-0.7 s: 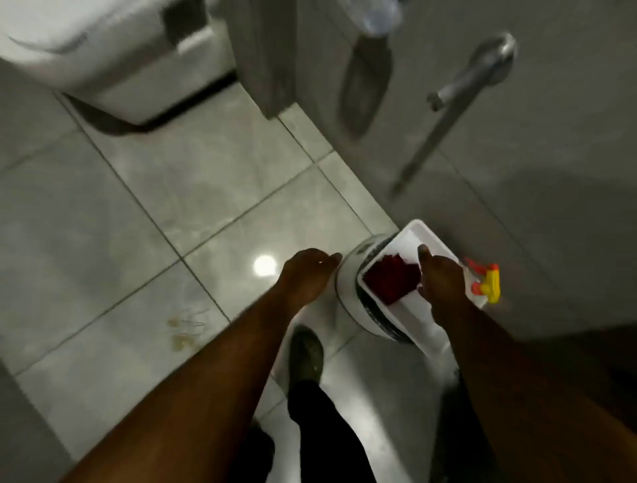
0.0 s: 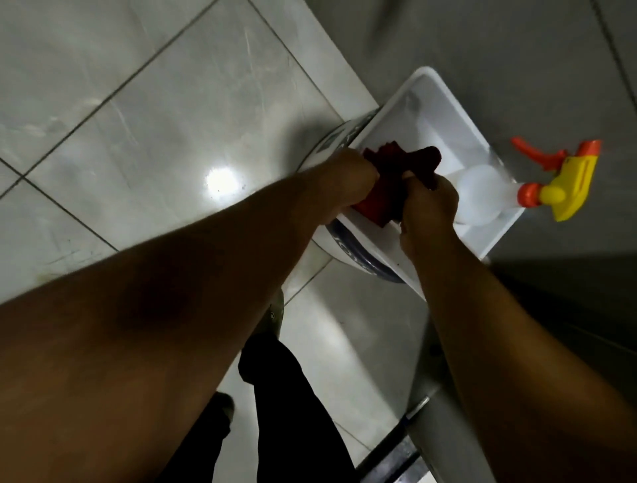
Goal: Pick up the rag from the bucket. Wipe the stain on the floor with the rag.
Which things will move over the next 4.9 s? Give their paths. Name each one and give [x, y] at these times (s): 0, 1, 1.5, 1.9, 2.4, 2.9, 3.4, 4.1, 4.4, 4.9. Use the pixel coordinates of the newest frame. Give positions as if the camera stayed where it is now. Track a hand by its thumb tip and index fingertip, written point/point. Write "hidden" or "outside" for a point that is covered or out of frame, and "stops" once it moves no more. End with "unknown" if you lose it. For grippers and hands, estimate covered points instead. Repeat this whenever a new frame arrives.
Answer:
red rag: [392, 181] [39, 312] [79, 296] [94, 322] [59, 330] [19, 317] [46, 261] [26, 250] [9, 313] outside
left hand: [376, 171]/[368, 171] [7, 352]/[12, 339] [44, 362]/outside [37, 367]/outside [29, 366]/outside [17, 366]/outside [13, 359]/outside [6, 366]/outside outside [23, 358]/outside
right hand: [400, 182]/[400, 172] [66, 298]/[55, 274] [102, 311]/[99, 281] [131, 339]/[114, 315] [89, 359]/[82, 323] [54, 341]/[43, 304] [50, 280]/[68, 240] [34, 270]/[41, 227] [61, 329]/[34, 299] outside/[6, 201]

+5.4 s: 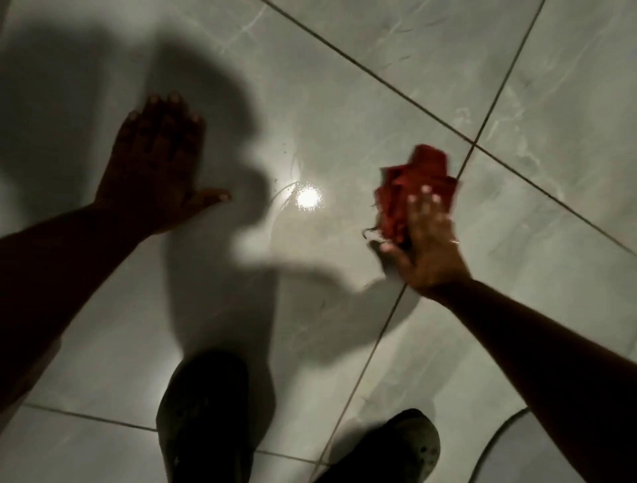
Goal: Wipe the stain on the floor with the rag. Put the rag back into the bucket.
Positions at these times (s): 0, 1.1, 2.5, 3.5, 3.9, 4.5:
red rag: [415, 194] [435, 128] [428, 135] [379, 283] outside outside
left hand: [228, 190]/[194, 110] [220, 170]/[175, 88] [196, 199]/[151, 129] [338, 271]/[327, 287] outside outside
right hand: [379, 247]/[411, 206] [374, 129]/[433, 120] [371, 136]/[422, 126] [382, 286]/[395, 290] outside outside

